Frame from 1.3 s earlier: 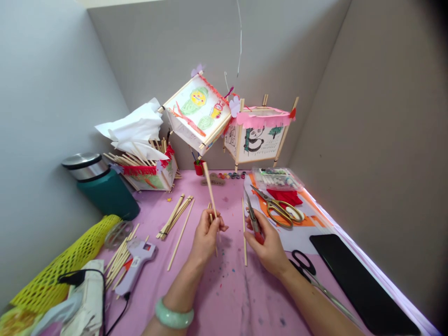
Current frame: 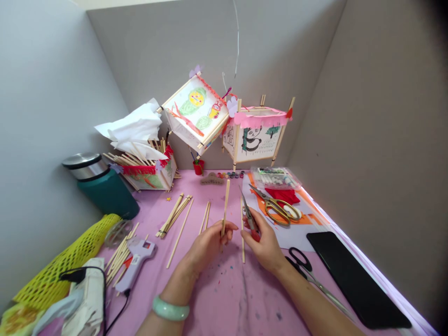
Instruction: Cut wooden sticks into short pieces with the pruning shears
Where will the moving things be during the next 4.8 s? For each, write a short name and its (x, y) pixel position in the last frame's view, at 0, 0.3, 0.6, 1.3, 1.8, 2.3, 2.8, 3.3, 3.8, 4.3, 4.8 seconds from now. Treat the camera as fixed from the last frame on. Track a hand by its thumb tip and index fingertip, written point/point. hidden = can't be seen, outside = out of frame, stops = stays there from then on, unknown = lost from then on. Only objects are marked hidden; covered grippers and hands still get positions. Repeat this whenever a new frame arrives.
red-handled pruning shears: (251, 220) (250, 220) (250, 220) (249, 221) (249, 223) (257, 233) (248, 237) stops
short wooden stick: hidden hidden (222, 246) (220, 234) (221, 236) (220, 239) (221, 244) (221, 245) (221, 245) (221, 245) (216, 230)
left hand: (224, 225)/(236, 229) (227, 226)/(233, 230) (228, 231)/(232, 230) (225, 227)/(230, 220) (224, 221)/(230, 217) (226, 220)/(230, 226) (229, 224)/(229, 234) stops
right hand: (243, 230)/(245, 209) (243, 230)/(244, 209) (243, 230)/(244, 209) (242, 231)/(243, 209) (242, 232)/(241, 210) (270, 245)/(251, 221) (264, 246)/(246, 224) (265, 248)/(245, 224) (266, 249)/(246, 224) (265, 248)/(248, 226) (265, 248)/(248, 229)

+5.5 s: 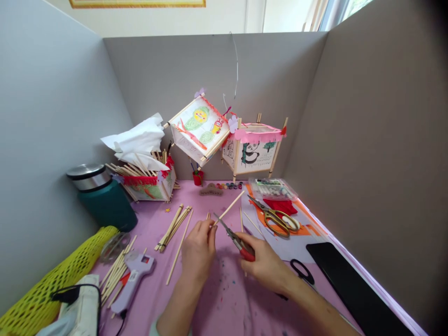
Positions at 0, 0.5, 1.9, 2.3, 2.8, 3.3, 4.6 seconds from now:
wooden stick: (224, 214) (220, 219) stops
left hand: (214, 227)/(215, 225) (213, 229)/(215, 229) (214, 229)/(216, 241) (214, 230)/(216, 239) (213, 230)/(216, 240) (214, 229)/(215, 242) (214, 230)/(216, 229)
right hand: (245, 261)/(232, 244) (241, 263)/(229, 248) (241, 267)/(228, 246) (244, 266)/(231, 255) (243, 268)/(227, 242) (245, 267)/(228, 248) (246, 260)/(231, 242)

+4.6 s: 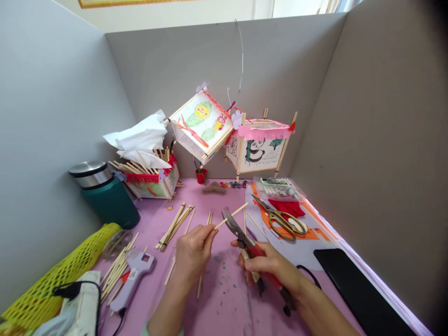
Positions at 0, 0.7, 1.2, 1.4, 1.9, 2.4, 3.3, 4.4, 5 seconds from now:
red-handled pruning shears: (248, 245) (243, 250) (243, 249) (244, 243) (243, 245) (243, 244) (270, 222) (264, 225) (264, 226)
wooden stick: (221, 223) (206, 227) (183, 231) (177, 219) (183, 222) (190, 226) (213, 232) (218, 232) (220, 240)
short wooden stick: hidden hidden hidden hidden hidden hidden (210, 218) (232, 225) (232, 225)
short wooden stick: hidden hidden (196, 223) (196, 223) (190, 221) (193, 222) (214, 227) (221, 236) (223, 243)
left hand: (215, 231)/(217, 230) (217, 230)/(214, 220) (179, 213)/(187, 216) (182, 215)/(190, 219) (193, 216)/(194, 219) (202, 224)/(199, 222) (221, 217)/(218, 215) (226, 231)/(228, 227) (225, 228)/(226, 227)
right hand: (247, 265)/(232, 245) (250, 261)/(233, 267) (251, 256)/(227, 254) (249, 249)/(230, 246) (246, 250)/(229, 248) (246, 249)/(228, 247) (276, 226)/(254, 220) (269, 227)/(250, 222) (268, 229)/(252, 222)

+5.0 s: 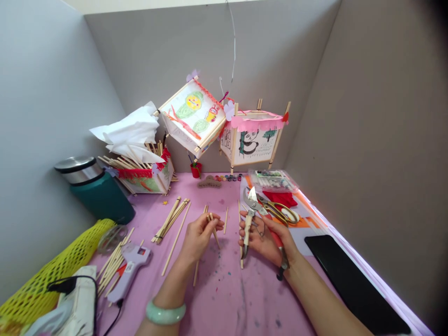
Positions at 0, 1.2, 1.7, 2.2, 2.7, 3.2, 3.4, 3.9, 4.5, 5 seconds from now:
red-handled pruning shears: (257, 217) (254, 219) (252, 227) (249, 239) (247, 239) (251, 234) (249, 237) (249, 239) (250, 239) (252, 236)
wooden stick: (214, 231) (213, 220) (216, 220) (217, 218) (216, 218) (217, 220) (217, 218) hidden hidden (219, 221)
short wooden stick: (216, 233) (217, 219) (219, 219) (222, 216) (219, 217) (219, 217) hidden hidden hidden hidden
left hand: (219, 219)/(220, 219) (222, 219)/(225, 223) (223, 219)/(227, 226) (224, 223)/(230, 230) (223, 224)/(226, 233) (223, 221)/(227, 230) stops
right hand: (260, 219)/(245, 213) (257, 223)/(242, 217) (250, 243)/(243, 214) (260, 248)/(243, 223) (261, 247)/(242, 223) (266, 244)/(247, 226) (264, 246)/(245, 226) (265, 248)/(244, 228) (266, 247)/(246, 231) (267, 245)/(247, 224)

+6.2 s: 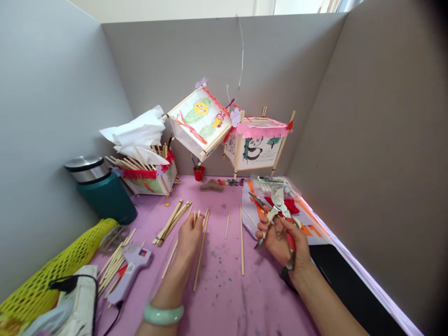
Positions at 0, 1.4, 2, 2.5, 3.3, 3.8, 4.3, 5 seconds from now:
red-handled pruning shears: (279, 216) (266, 223) (265, 223) stops
wooden stick: (195, 219) (211, 249) (211, 248) (212, 248) (217, 233) (216, 243) (211, 241) (208, 237)
short wooden stick: (199, 217) (212, 250) (213, 250) (214, 250) (219, 234) (219, 243) (213, 241) (214, 237)
long wooden stick: (242, 241) (226, 218) (222, 218) (221, 211) (227, 202) (230, 204) (215, 208) (205, 210)
left hand: (205, 216)/(204, 221) (227, 233)/(227, 232) (225, 233)/(228, 231) (226, 231)/(233, 234) (232, 231)/(234, 231) (230, 227)/(230, 234) (221, 228)/(220, 224) (216, 237)/(213, 226)
right hand: (279, 218)/(264, 209) (266, 232)/(252, 217) (266, 234)/(252, 217) (265, 234)/(254, 217) (265, 235)/(253, 217) stops

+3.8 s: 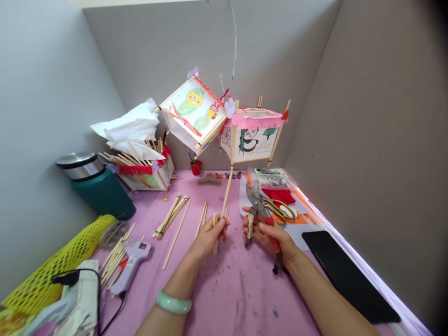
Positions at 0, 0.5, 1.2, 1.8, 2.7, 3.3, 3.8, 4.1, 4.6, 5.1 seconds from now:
wooden stick: (214, 233) (209, 232) (207, 229) (179, 230) (129, 231) stops
short wooden stick: (226, 212) (226, 212) (226, 212) (226, 212) (226, 212) (217, 240) (217, 224) (217, 218) (220, 226) (219, 225)
short wooden stick: (216, 233) (211, 232) (212, 228) (184, 228) (138, 227) stops
long wooden stick: (227, 196) (213, 201) (203, 203) (233, 204) (178, 186) (208, 194) (214, 201) (217, 202) (217, 206) (216, 207)
left hand: (227, 218)/(228, 225) (218, 220)/(218, 216) (214, 228)/(211, 218) (225, 224)/(225, 226) (183, 203)/(185, 207) (221, 211)/(219, 213) (222, 217)/(224, 216) (225, 221)/(226, 220) (222, 216)/(226, 210) (222, 216)/(223, 212)
right hand: (261, 225)/(248, 209) (260, 225)/(246, 210) (259, 226)/(248, 210) (264, 223)/(251, 207) (264, 222)/(252, 206) (266, 220)/(256, 205) (265, 221)/(254, 205) (264, 221)/(252, 205) (263, 222)/(253, 207) (263, 222)/(250, 208)

